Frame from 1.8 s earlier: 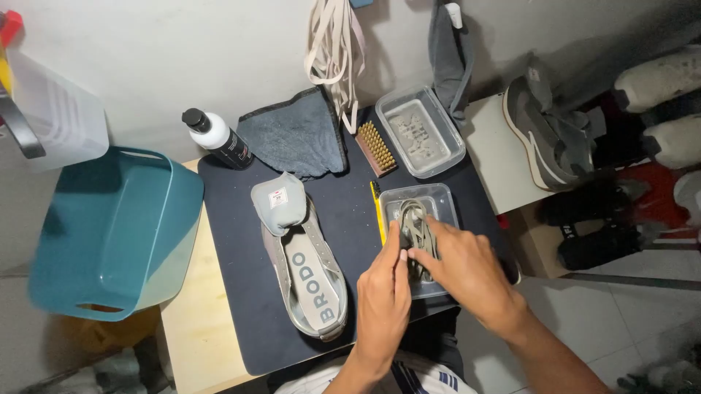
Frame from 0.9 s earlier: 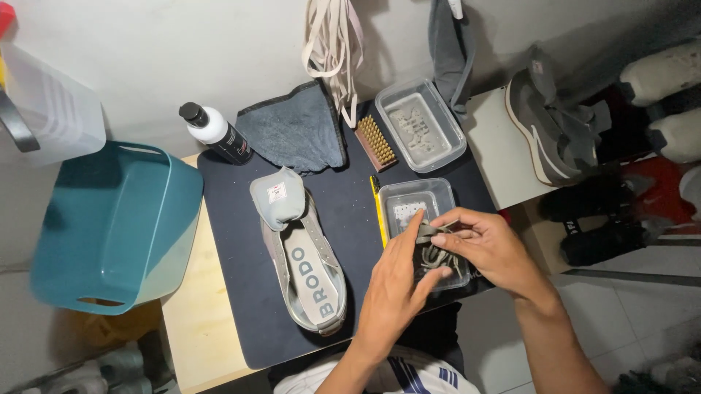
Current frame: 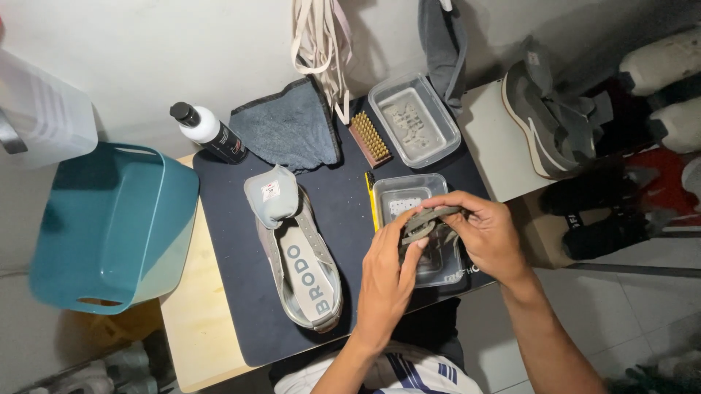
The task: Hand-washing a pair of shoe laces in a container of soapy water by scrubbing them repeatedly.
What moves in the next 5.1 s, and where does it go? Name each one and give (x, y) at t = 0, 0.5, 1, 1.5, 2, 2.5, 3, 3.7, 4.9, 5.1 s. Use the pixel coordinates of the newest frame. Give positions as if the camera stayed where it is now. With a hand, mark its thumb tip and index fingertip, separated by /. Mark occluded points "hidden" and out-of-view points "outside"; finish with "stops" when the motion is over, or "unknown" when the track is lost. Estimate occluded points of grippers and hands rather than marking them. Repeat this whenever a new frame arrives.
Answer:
grey shoelaces: (425, 223) (432, 229) (417, 223) (414, 225) (424, 220) (403, 218) (438, 225) stops
left hand: (420, 238)/(417, 211) (419, 249)/(419, 264) (410, 232)/(413, 224) (402, 241)/(423, 225) (381, 228)/(389, 213) (378, 229)/(387, 215) (392, 234)/(389, 211) (426, 227)/(435, 226) (433, 251)/(429, 206) (436, 227)/(429, 197)
right hand: (441, 208)/(426, 204) (445, 222)/(440, 208) (446, 210)/(429, 205) (425, 233)/(409, 222) (423, 224)/(422, 201) (409, 246)/(390, 218) (433, 216)/(427, 213) (438, 215)/(432, 205) (453, 214)/(440, 206) (452, 218)/(434, 211)

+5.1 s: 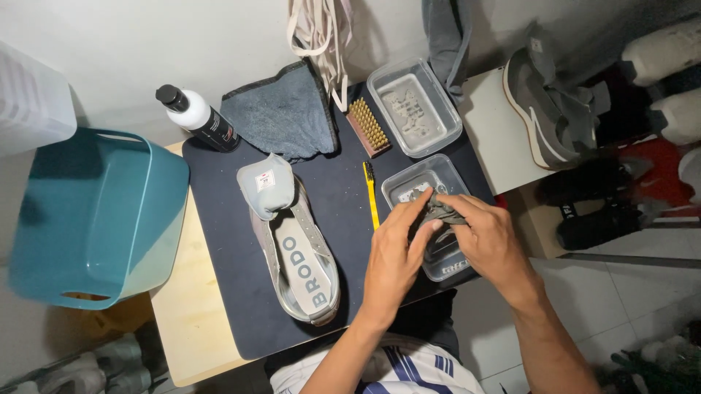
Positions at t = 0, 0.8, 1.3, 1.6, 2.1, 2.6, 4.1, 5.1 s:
grey shoelaces: (440, 213) (442, 211) (446, 211) (455, 211) (444, 198) (442, 198) (436, 187) (454, 205)
left hand: (439, 219)/(431, 189) (441, 205)/(432, 200) (440, 183)/(438, 202) (455, 187)/(449, 197) (434, 183)/(438, 194) (439, 195)/(440, 208) (417, 195)/(432, 181) (448, 186)/(446, 224)
right hand: (453, 210)/(435, 203) (450, 216)/(444, 201) (457, 211)/(450, 233) (468, 185)/(460, 221) (453, 197)/(451, 239) (454, 189)/(455, 229) (461, 198)/(462, 171) (463, 176)/(457, 219)

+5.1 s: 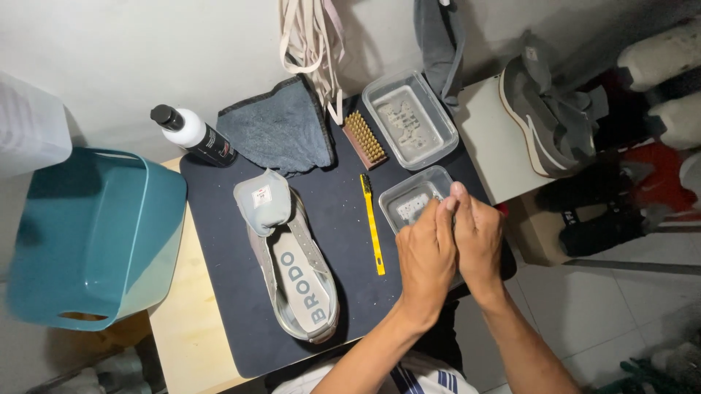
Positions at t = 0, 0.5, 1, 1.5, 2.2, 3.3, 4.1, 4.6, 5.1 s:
grey shoelaces: (453, 219) (452, 221) (451, 221) (433, 223) (447, 225) (447, 226) (445, 222) (459, 213) (466, 211)
left hand: (446, 200)/(445, 238) (444, 194)/(440, 225) (440, 190)/(436, 220) (416, 186)/(424, 214) (436, 204)/(436, 242) (431, 202)/(430, 237) (437, 191)/(444, 226) (441, 192)/(454, 212) (433, 201)/(458, 202)
right hand: (462, 189)/(456, 232) (461, 199)/(457, 233) (457, 203)/(462, 240) (443, 210)/(431, 233) (455, 209)/(455, 237) (453, 195)/(461, 227) (453, 185)/(453, 220) (437, 225)/(453, 201) (471, 223)/(467, 211)

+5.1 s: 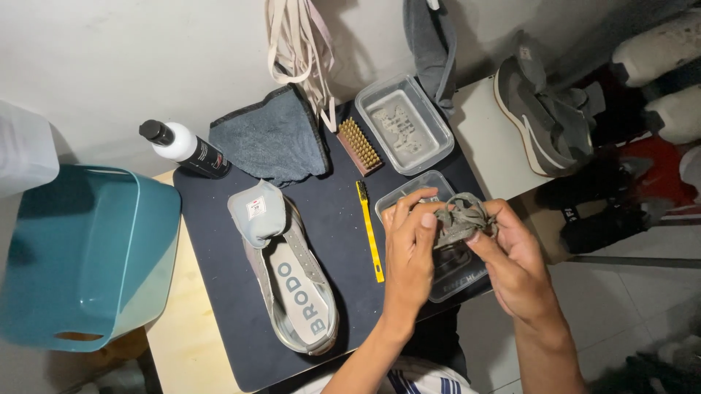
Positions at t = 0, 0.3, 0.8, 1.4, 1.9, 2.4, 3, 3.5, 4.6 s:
grey shoelaces: (462, 219) (469, 224) (452, 225) (450, 232) (440, 235) (438, 237) (440, 235) (436, 238) (466, 243)
left hand: (427, 211)/(453, 210) (446, 224)/(436, 244) (443, 215)/(432, 256) (438, 224)/(442, 241) (411, 217)/(432, 200) (415, 223)/(434, 215) (429, 213)/(433, 253) (418, 226)/(442, 226) (450, 222)/(449, 262)
right hand: (468, 231)/(463, 219) (475, 225)/(477, 224) (460, 202)/(477, 243) (465, 205)/(457, 229) (471, 247)/(469, 224) (452, 253)/(453, 244) (452, 217)/(458, 248) (440, 206)/(434, 189) (497, 198)/(479, 226)

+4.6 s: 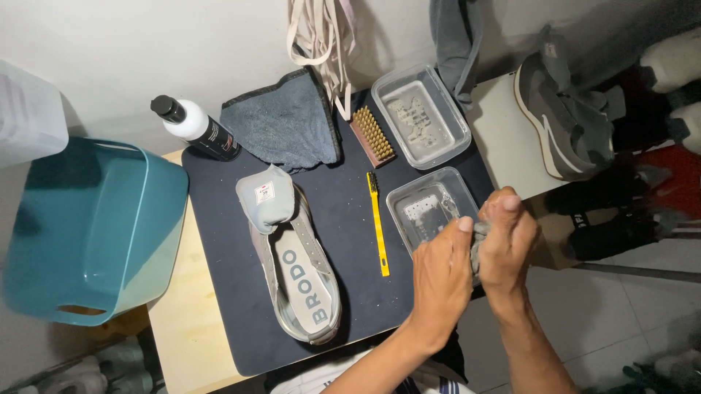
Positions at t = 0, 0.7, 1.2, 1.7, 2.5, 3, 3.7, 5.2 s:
grey shoelaces: (478, 243) (460, 235) (461, 233) (447, 220) (460, 219) (459, 225) (465, 227) (451, 227)
left hand: (463, 221)/(458, 261) (450, 197)/(456, 251) (453, 203)/(453, 247) (431, 183)/(453, 197) (433, 182)/(463, 199) (447, 193)/(456, 241) (451, 203)/(454, 262) (438, 202)/(444, 254)
right hand: (514, 198)/(491, 226) (480, 206)/(471, 252) (476, 182)/(465, 218) (454, 210)/(454, 199) (454, 211)/(463, 203) (478, 215)/(468, 244) (478, 196)/(478, 244) (464, 187)/(468, 234)

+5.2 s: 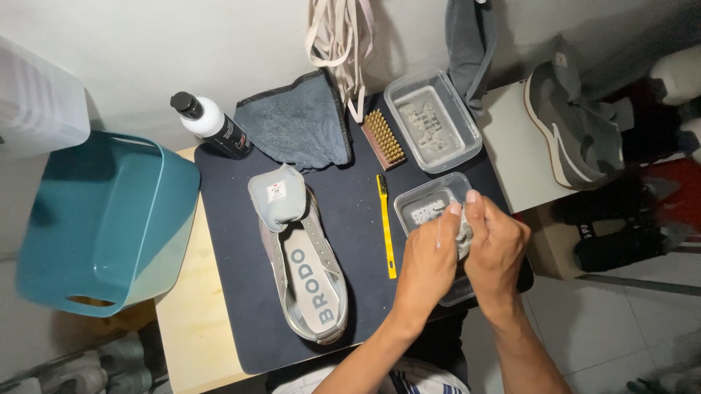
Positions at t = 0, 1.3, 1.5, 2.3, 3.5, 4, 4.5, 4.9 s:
grey shoelaces: (463, 232) (490, 237) (499, 233) (474, 245) (474, 242) (468, 222) (472, 242) (478, 239)
left hand: (451, 207)/(456, 259) (441, 229)/(482, 217) (446, 228)/(484, 216) (449, 217)/(462, 265) (467, 210)/(456, 250) (437, 202)/(448, 217) (445, 218)/(448, 205) (436, 209)/(455, 236)
right hand: (477, 193)/(479, 239) (503, 231)/(500, 222) (527, 228)/(524, 218) (469, 233)/(481, 243) (480, 197)/(495, 239) (494, 217)/(476, 196) (457, 239)/(459, 211) (477, 217)/(496, 213)

